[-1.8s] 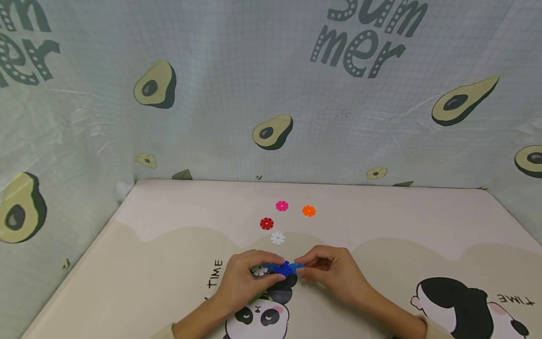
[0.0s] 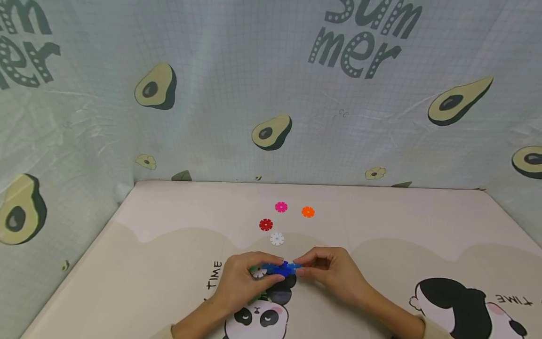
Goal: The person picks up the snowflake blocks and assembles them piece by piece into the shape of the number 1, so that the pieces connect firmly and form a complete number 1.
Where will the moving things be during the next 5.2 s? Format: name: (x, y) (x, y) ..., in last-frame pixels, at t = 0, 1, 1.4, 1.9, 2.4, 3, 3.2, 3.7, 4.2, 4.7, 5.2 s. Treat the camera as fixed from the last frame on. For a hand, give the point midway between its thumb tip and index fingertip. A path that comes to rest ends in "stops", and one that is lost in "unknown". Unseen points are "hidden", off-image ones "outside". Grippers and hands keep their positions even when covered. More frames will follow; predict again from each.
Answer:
orange snowflake block: (308, 212) (308, 212) (308, 212) (308, 212) (307, 211) (309, 212) (311, 211) (313, 212) (313, 225) (308, 245) (304, 258)
right hand: (292, 268) (294, 264) (304, 241) (307, 213) (305, 210) (305, 209) (306, 210) (310, 211) (310, 223) (305, 240) (301, 254)

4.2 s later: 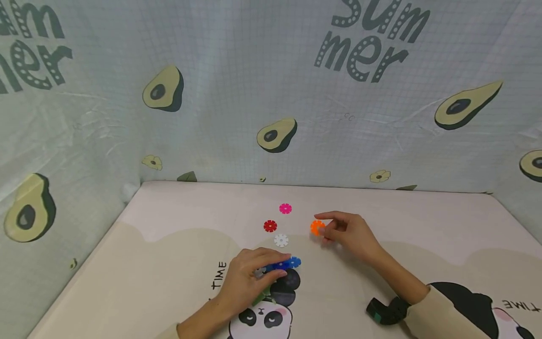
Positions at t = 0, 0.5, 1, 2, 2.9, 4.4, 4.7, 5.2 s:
orange snowflake block: (318, 228) (313, 248) (308, 261) (307, 263) (307, 269) (304, 266) stops
right hand: (315, 226) (310, 242) (305, 256) (303, 261) stops

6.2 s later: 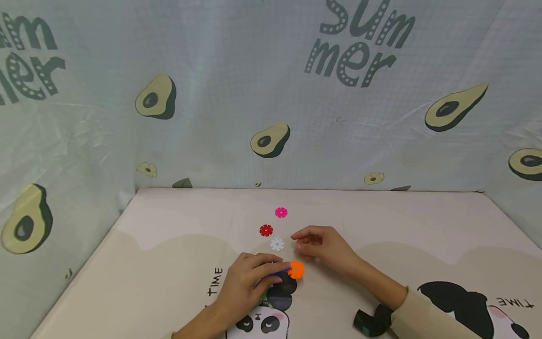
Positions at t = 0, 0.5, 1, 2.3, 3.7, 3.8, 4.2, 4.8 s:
chain of blue, white and green snowflake blocks: (276, 273) (275, 270) (274, 271) (272, 270) (268, 267) (268, 269) (266, 272) (261, 278)
orange snowflake block: (296, 269) (295, 266) (293, 267) (292, 265) (290, 261) (289, 262) (287, 267) (283, 272)
white snowflake block: (277, 244) (277, 244) (276, 244) (292, 242) (304, 256) (302, 258) (300, 263) (295, 267)
right hand: (290, 244) (276, 238) (273, 241) (289, 241) (305, 258) (303, 260) (300, 265) (297, 271)

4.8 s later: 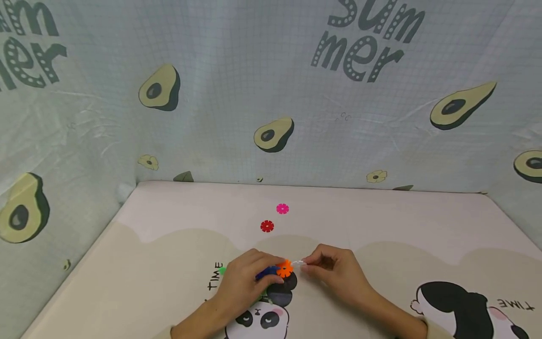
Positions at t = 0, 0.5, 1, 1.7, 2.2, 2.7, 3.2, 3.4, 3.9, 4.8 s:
right hand: (299, 268) (296, 274) (295, 277) (294, 275) (296, 272) (296, 272) (293, 271) (294, 268) (286, 238) (263, 226)

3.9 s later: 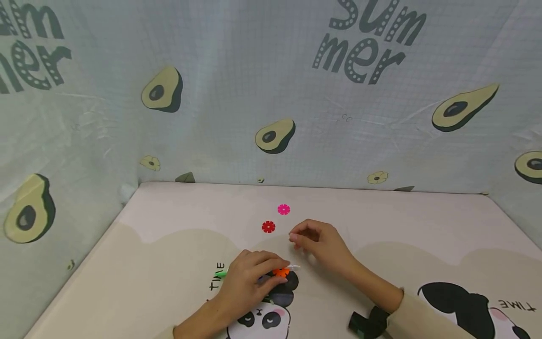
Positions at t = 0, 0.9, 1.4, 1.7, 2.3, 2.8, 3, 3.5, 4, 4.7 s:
red snowflake block: (268, 227) (268, 226) (265, 227) (265, 227) (266, 228) (268, 229) (268, 230) (271, 228) (274, 230) (291, 238)
left hand: (285, 272) (282, 267) (281, 266) (282, 266) (282, 267) (282, 267) (282, 267) (282, 267) (282, 267) (279, 263)
right hand: (287, 238) (264, 227) (263, 226) (262, 225) (262, 230) (265, 231) (264, 229) (265, 231) (270, 229) (285, 237)

